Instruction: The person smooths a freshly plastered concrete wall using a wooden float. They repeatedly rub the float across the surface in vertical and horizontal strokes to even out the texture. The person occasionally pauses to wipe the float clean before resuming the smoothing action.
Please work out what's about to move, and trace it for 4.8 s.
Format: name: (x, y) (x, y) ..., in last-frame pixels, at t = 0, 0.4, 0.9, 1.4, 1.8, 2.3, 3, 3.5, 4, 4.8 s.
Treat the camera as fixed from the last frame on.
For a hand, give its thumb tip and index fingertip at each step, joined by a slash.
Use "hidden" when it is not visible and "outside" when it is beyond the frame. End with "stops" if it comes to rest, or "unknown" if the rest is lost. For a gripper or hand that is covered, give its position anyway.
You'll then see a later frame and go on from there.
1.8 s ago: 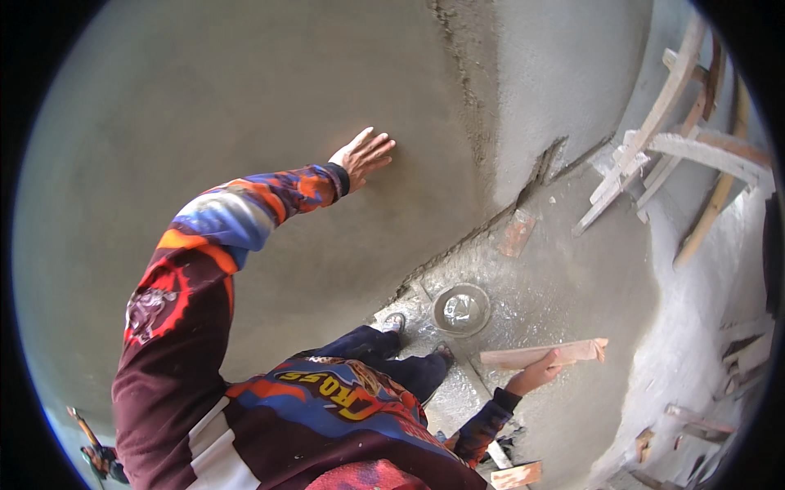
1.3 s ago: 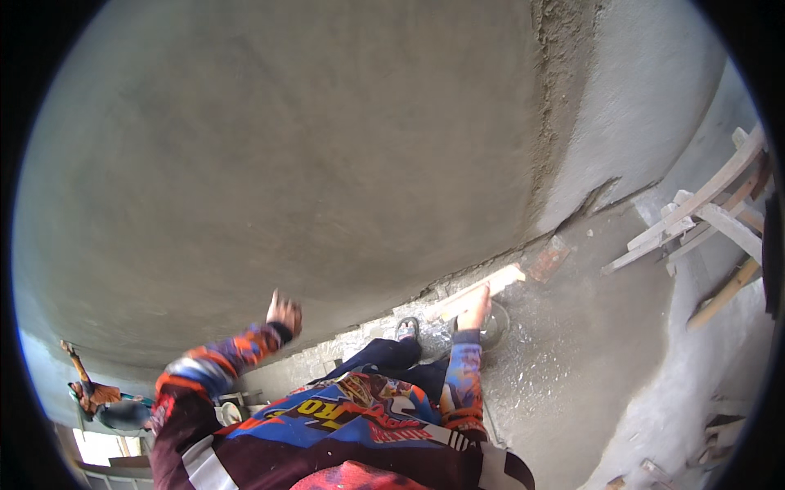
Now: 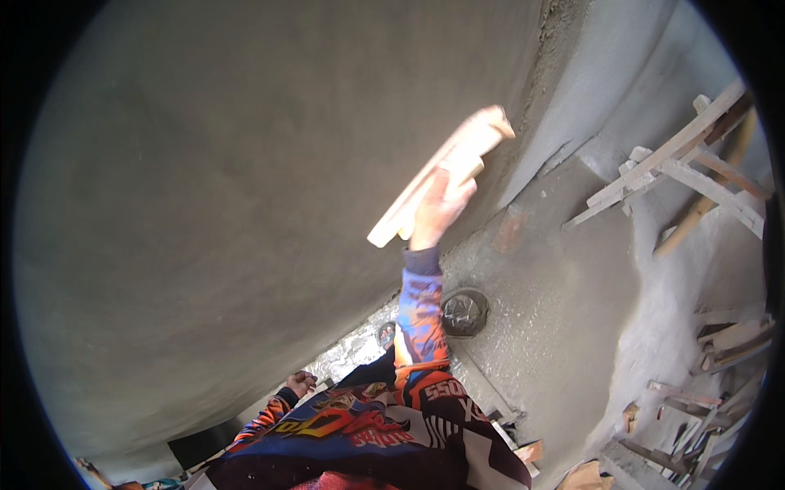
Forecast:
paper-wrapped wooden float: (444, 175) (419, 144) (417, 178) (472, 73) (412, 121) (438, 99) outside hidden hidden (66, 234)
left hand: (313, 379)/(315, 378) (321, 371)/(322, 371) (320, 366)/(324, 364) (330, 353)/(333, 353) (338, 340)/(339, 343) (349, 340)/(347, 339) (355, 363)/(352, 365) (392, 340)/(386, 328) (395, 357)/(387, 342) (411, 342)/(412, 320)
right hand: (440, 169)/(452, 174) (391, 153)/(426, 152) (409, 171)/(443, 163) (473, 48)/(499, 63) (386, 127)/(435, 109) (425, 80)/(464, 76) outside unknown

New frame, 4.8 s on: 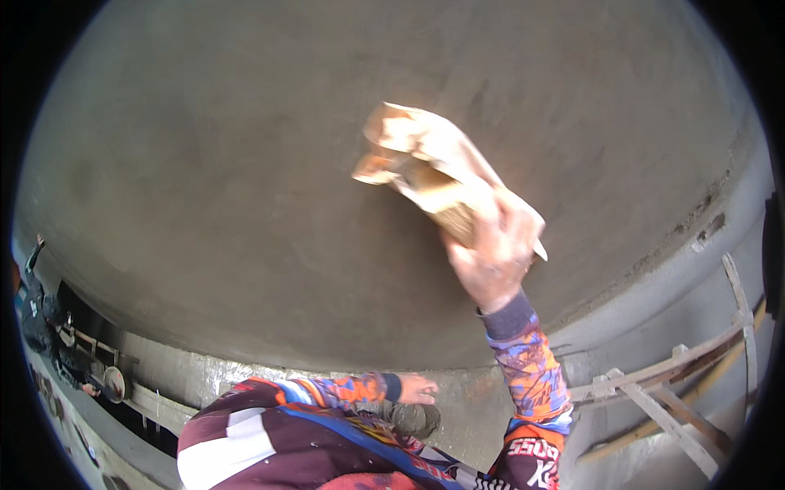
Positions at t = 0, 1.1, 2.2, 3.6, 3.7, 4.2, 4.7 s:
paper-wrapped wooden float: (448, 181) (533, 115) (679, 81) (607, 195) (555, 168) (447, 115) (444, 218)
left hand: (432, 405)/(434, 392) (415, 389)/(422, 374) (459, 414)/(464, 408) (380, 427)/(383, 425) (371, 432)/(373, 429) (328, 434)/(332, 430) (258, 483)/(262, 484)
right hand: (462, 225)/(475, 188) (523, 162)/(566, 114) (687, 66)/(710, 60) (603, 189)/(647, 188) (536, 174)/(590, 156) (421, 124)/(473, 92) (424, 219)/(470, 197)

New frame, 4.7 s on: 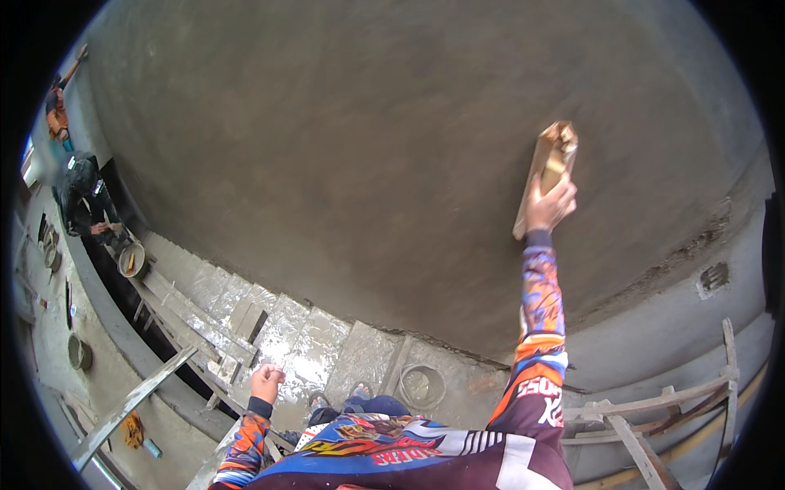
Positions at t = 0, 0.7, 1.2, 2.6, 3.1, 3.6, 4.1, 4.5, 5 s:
paper-wrapped wooden float: (548, 178) (531, 185) (468, 208) (586, 183) (491, 157) (494, 156) (510, 169) (429, 86) (500, 69)
left hand: (278, 366)/(281, 369) (259, 404)/(260, 410) (304, 317)/(303, 314) (341, 287)/(338, 288) (454, 204)/(451, 173) (484, 184)/(472, 157) (503, 193)/(507, 160) (433, 104)/(414, 75) (488, 88)/(498, 55)
right hand: (536, 175)/(566, 170) (519, 185)/(546, 174) (457, 223)/(469, 196) (588, 171)/(616, 188) (475, 158)/(512, 159) (478, 166)/(508, 161) (493, 228)/(513, 220) (476, 282)/(494, 275) (447, 292)/(462, 281)

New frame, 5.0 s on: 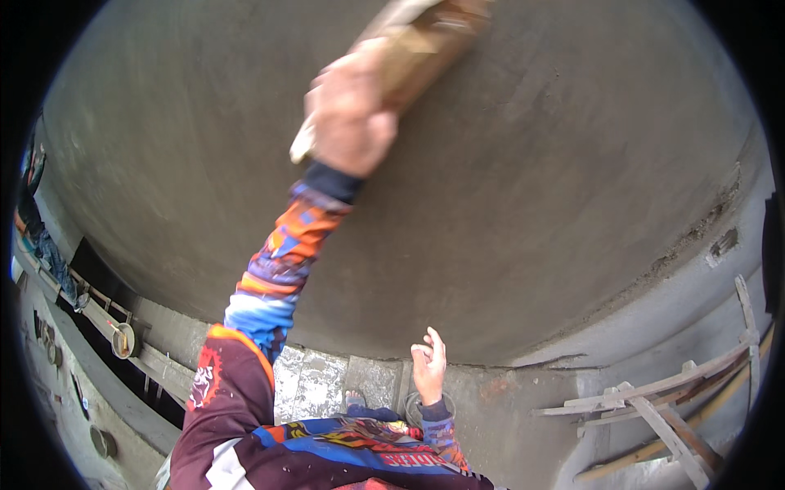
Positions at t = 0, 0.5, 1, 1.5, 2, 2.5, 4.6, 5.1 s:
paper-wrapped wooden float: (390, 64) (341, 60) (460, 220) (465, 224) (457, 226) (436, 137) (276, 146) (214, 106)
left hand: (382, 98)/(378, 43) (346, 93)/(324, 45) (456, 243)/(467, 213) (455, 254)/(449, 214) (401, 298)/(392, 263) (358, 313)/(353, 292) (276, 415)/(275, 410) (278, 423)/(277, 419)
right hand: (414, 348)/(430, 329) (425, 352)/(435, 335) (452, 279)/(476, 267) (451, 236)/(476, 229) (439, 234)/(476, 230) (424, 166)/(447, 121) (286, 130)/(243, 122) (241, 115)/(210, 106)

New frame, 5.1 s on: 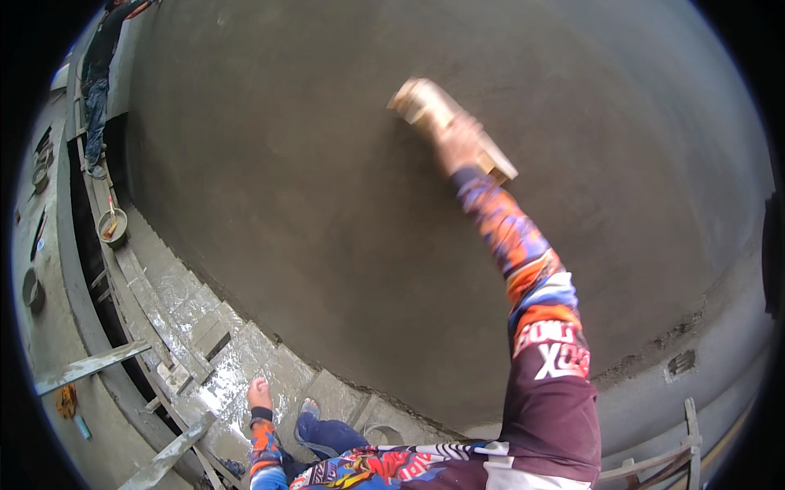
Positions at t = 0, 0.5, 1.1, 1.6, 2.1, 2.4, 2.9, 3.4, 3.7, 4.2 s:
paper-wrapped wooden float: (453, 131) (535, 131) (545, 124) (572, 137) (530, 158) (448, 182) (424, 126) (430, 132) (512, 146) (506, 115)
left hand: (268, 391)/(268, 388) (252, 484)/(250, 485) (253, 426)/(255, 430) (246, 445)/(251, 450) (242, 461)/(246, 466) (261, 419)/(263, 421) (254, 420)/(257, 424) (276, 428)/(278, 426) (265, 455)/(268, 458) (258, 399)/(261, 402)
right hand: (464, 151)/(451, 129) (528, 140)/(527, 107) (531, 127)/(528, 94) (564, 143)/(567, 110) (524, 167)/(515, 137) (443, 175)/(426, 153) (446, 151)/(428, 127) (434, 142)/(419, 119) (508, 155)/(500, 123) (509, 134)/(500, 102)

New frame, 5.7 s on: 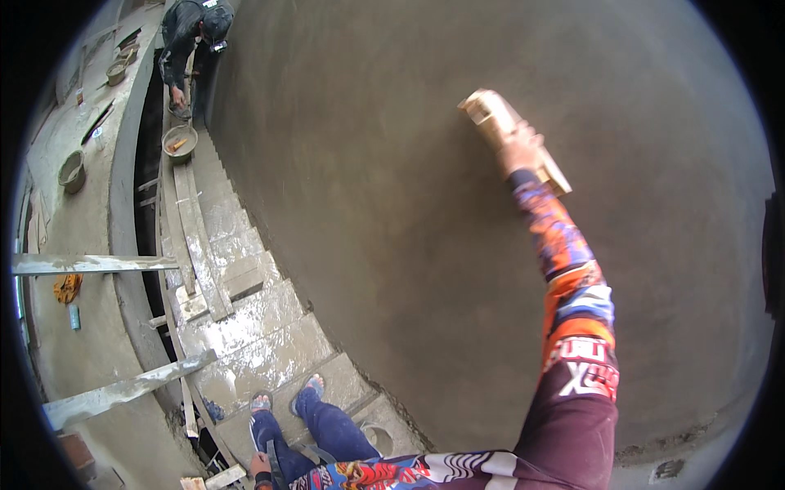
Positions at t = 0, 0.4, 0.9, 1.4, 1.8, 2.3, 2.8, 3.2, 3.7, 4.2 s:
paper-wrapped wooden float: (515, 142) (559, 230) (514, 121) (565, 143) (506, 202) (474, 150) (565, 90) (478, 146) (545, 260) (595, 316)
left hand: (263, 454)/(262, 454) (266, 434)/(266, 432) (273, 448)/(274, 447) (276, 437)/(274, 436) (279, 434)/(273, 433) (280, 442)/(277, 442) (279, 437)/(278, 440) (270, 440)/(269, 443) (270, 412)/(269, 414) (237, 413)/(237, 415)
right hand: (512, 151)/(500, 125) (557, 243)/(548, 212) (512, 127)/(501, 100) (557, 152)/(553, 116) (505, 206)/(490, 179) (474, 153)/(462, 135) (557, 93)/(560, 62) (472, 148)/(459, 126) (548, 274)/(554, 248) (581, 325)/(605, 314)

